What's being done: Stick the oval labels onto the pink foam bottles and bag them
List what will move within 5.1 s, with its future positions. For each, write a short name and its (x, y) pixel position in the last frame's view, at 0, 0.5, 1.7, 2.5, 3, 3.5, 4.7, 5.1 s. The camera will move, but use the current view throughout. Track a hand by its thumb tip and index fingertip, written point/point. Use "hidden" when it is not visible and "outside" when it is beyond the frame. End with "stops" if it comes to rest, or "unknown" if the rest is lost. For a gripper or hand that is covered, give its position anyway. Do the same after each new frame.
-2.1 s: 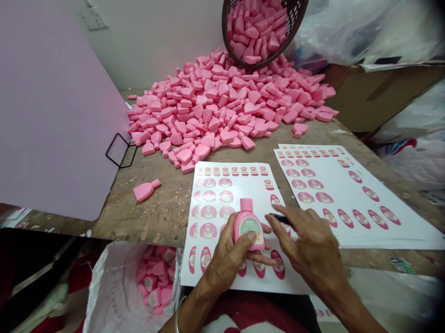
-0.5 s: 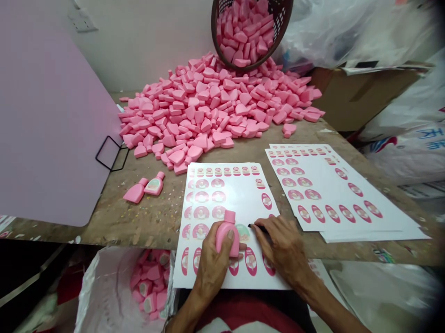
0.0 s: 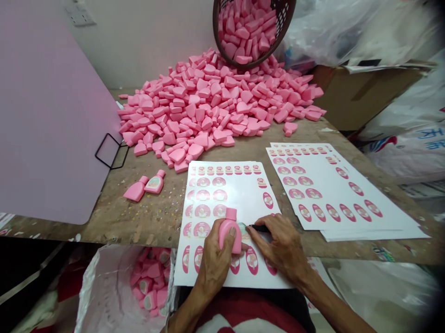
black tweezers: (259, 228) (269, 216) (253, 219) (236, 142) (233, 142) (233, 166) (252, 172) (258, 174)
pink foam bottle: (229, 233) (229, 226) (227, 225) (162, 205) (153, 201) stops
pink foam bottle: hidden hidden hidden hidden (224, 144) (222, 164) (224, 215) (232, 183)
green oval label: (243, 232) (247, 222) (229, 226) (162, 206) (152, 201) stops
white sticker sheet: (231, 220) (231, 220) (231, 220) (231, 220) (229, 204) (236, 221) (300, 194) (317, 187)
left hand: (236, 226)/(234, 223) (217, 216)/(230, 214) (226, 222)/(230, 214) (148, 202)/(157, 201) (180, 195)/(186, 193) (213, 189)/(214, 183) (232, 208)/(232, 209) (238, 175)/(238, 179)
right hand: (252, 228)/(257, 230) (256, 214)/(260, 219) (239, 219)/(237, 214) (227, 146)/(235, 142) (226, 151)/(231, 140) (221, 171)/(229, 164) unknown

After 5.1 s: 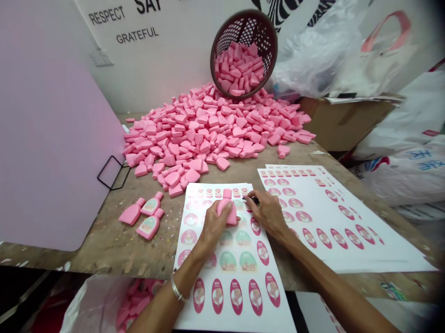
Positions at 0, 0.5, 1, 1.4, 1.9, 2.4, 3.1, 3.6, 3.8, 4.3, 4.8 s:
black tweezers: (253, 198) (250, 203) (250, 203) (267, 193) (246, 211) (245, 211) (240, 198) (245, 192) (239, 168) (227, 166) (236, 204)
pink foam bottle: (227, 209) (227, 206) (227, 206) (225, 204) (222, 211) (222, 210) (224, 212) (207, 217) (171, 220) (171, 211) (171, 206)
pink foam bottle: (222, 164) (222, 164) (222, 164) (222, 164) (222, 164) (222, 164) (222, 164) (222, 164) (222, 164) (222, 166) (223, 201)
green oval label: (238, 205) (238, 205) (237, 203) (243, 192) (215, 214) (215, 215) (215, 216) (196, 218) (165, 220) (159, 213) hidden
left hand: (232, 201)/(233, 205) (232, 198)/(232, 201) (232, 198)/(232, 201) (220, 193)/(228, 199) (204, 198)/(227, 200) (204, 197)/(227, 201) (229, 223)/(229, 208) (196, 209)/(208, 214) (169, 210)/(174, 209) (153, 206)/(168, 205) unknown
right hand: (248, 198)/(248, 200) (247, 202)/(248, 204) (244, 202)/(248, 203) (250, 194)/(253, 195) (229, 208)/(227, 204) (229, 209)/(227, 206) (225, 205)/(231, 185) (230, 200)/(233, 186) (229, 169)/(236, 166) (216, 171)/(228, 167) (219, 210)/(230, 201)

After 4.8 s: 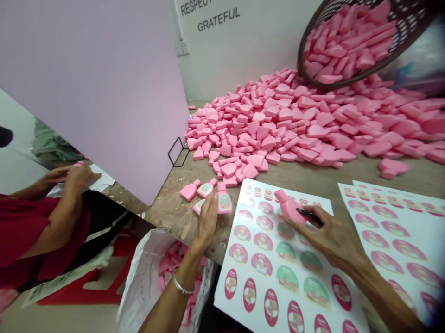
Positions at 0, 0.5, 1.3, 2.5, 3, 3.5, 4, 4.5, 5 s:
black tweezers: (309, 217) (322, 245) (306, 216) (319, 226) (310, 227) (307, 225) (307, 207) (300, 182) (271, 180)
pink foam bottle: (291, 208) (262, 237) (279, 214) (279, 216) (276, 214) (277, 214) (287, 223) (221, 211) (223, 213)
green oval label: (284, 212) (284, 212) (284, 212) (283, 218) (277, 218) (277, 216) (289, 228) (222, 213) hidden
right hand: (285, 216)/(297, 210) (301, 240)/(299, 234) (299, 212)/(302, 216) (296, 216)/(290, 214) (291, 220)/(285, 215) (290, 218)/(286, 212) (289, 211)/(293, 193) (282, 184)/(283, 182) (252, 165)/(265, 175)

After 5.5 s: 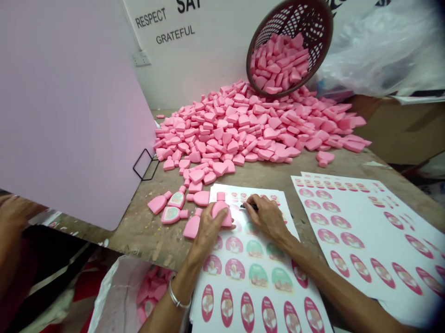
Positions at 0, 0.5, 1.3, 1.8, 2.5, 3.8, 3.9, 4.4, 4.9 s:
black tweezers: (250, 205) (268, 224) (264, 225) (282, 220) (266, 228) (264, 212) (256, 212) (230, 199) (207, 187)
pink foam bottle: (200, 198) (200, 198) (200, 198) (200, 198) (200, 198) (200, 198) (200, 198) (200, 198) (197, 189)
pink foam bottle: (221, 212) (238, 228) (238, 227) (239, 228) (239, 227) (243, 230) (244, 235) (170, 210) (177, 195)
green oval label: (251, 228) (251, 228) (251, 228) (258, 218) (241, 230) (243, 232) (245, 239) (170, 212) (178, 195)
left hand: (228, 205)/(226, 205) (248, 221)/(246, 221) (247, 220)/(245, 220) (235, 214)/(245, 221) (225, 212)/(248, 216) (254, 240)/(253, 226) (257, 247)/(253, 227) (177, 207)/(179, 206) (184, 199)/(182, 190)
right hand: (248, 202)/(249, 205) (264, 223)/(265, 225) (258, 225)/(264, 226) (264, 215)/(267, 216) (249, 225)/(246, 223) (250, 218)/(256, 197) (242, 219)/(248, 199) (220, 209)/(221, 195) (198, 194)/(207, 193)

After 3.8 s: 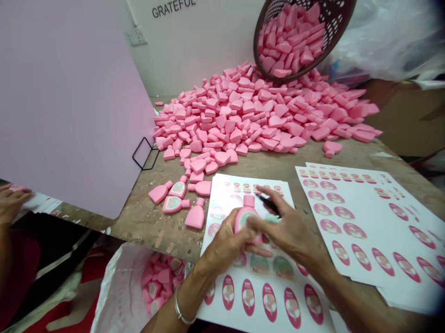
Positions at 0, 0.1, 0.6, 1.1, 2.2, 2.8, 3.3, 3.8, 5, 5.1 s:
black tweezers: (268, 203) (261, 203) (233, 189) (208, 177) (160, 255) (309, 238) (300, 228) (287, 211) (301, 220) (299, 221)
pink foam bottle: (201, 188) (201, 188) (201, 188) (198, 179) hidden hidden hidden hidden hidden hidden
pink foam bottle: (248, 220) (248, 226) (171, 200) (178, 185) hidden hidden hidden hidden hidden hidden
pink foam bottle: hidden hidden hidden hidden hidden (199, 174) (226, 207) (251, 210) (263, 214) (264, 215)
green oval label: (248, 222) (249, 229) (170, 201) (178, 186) hidden hidden hidden hidden hidden hidden
green oval label: hidden hidden hidden hidden hidden (283, 220) (283, 220) (283, 220) (271, 215) (271, 217)
white sticker sheet: (259, 248) (259, 248) (259, 248) (259, 248) (259, 248) (257, 247) (250, 246) (254, 244) stops
left hand: (259, 230)/(257, 217) (262, 237)/(257, 218) (179, 196)/(180, 196) (185, 189)/(183, 180) (128, 250)/(132, 247) (208, 172)/(197, 162) (230, 199)/(226, 199) (263, 207)/(255, 210) (251, 198)/(271, 210) (250, 199)/(272, 210)
right hand: (254, 208)/(260, 187) (246, 209)/(252, 189) (222, 199)/(223, 186) (199, 184)/(209, 184) (150, 278)/(159, 258) (290, 237)/(307, 228) (292, 225)/(303, 219) (282, 209)/(282, 210) (283, 211)/(278, 207) (278, 214)/(274, 209)

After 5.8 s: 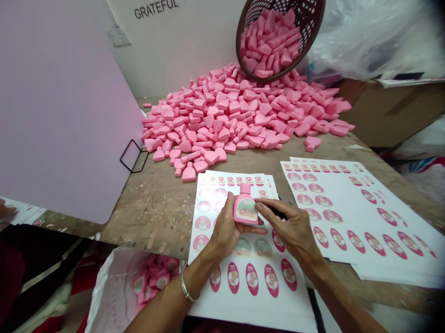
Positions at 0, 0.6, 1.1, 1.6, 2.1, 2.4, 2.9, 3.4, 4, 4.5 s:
black tweezers: (275, 211) (265, 194) (213, 153) (260, 195) (275, 222) (277, 222) (276, 224) (273, 223) (279, 223) (271, 222)
pink foam bottle: (245, 206) (238, 220) (169, 199) (170, 205) stops
pink foam bottle: hidden hidden (209, 156) (213, 193) (247, 226) (248, 226) (247, 226) (247, 226) (245, 221) (241, 219)
green oval label: (247, 209) (239, 223) (166, 202) (169, 206) stops
green oval label: (262, 225) (262, 225) (262, 225) (262, 225) (262, 225) (262, 225) (262, 225) (262, 224) (253, 225) (240, 224)
left hand: (234, 192)/(254, 199) (246, 226)/(244, 215) (173, 192)/(173, 191) (218, 186)/(223, 191) (256, 218)/(255, 220) (256, 218)/(255, 219) (254, 218)/(255, 221) (254, 217)/(255, 220) (230, 204)/(255, 215) (228, 203)/(252, 209)
right hand: (257, 205)/(255, 201) (246, 199)/(251, 183) (208, 160)/(215, 153) (246, 197)/(246, 193) (271, 220)/(272, 223) (272, 220)/(273, 223) (269, 222)/(271, 222) (266, 223)/(271, 224) (262, 218)/(259, 213) (255, 219)/(252, 213)

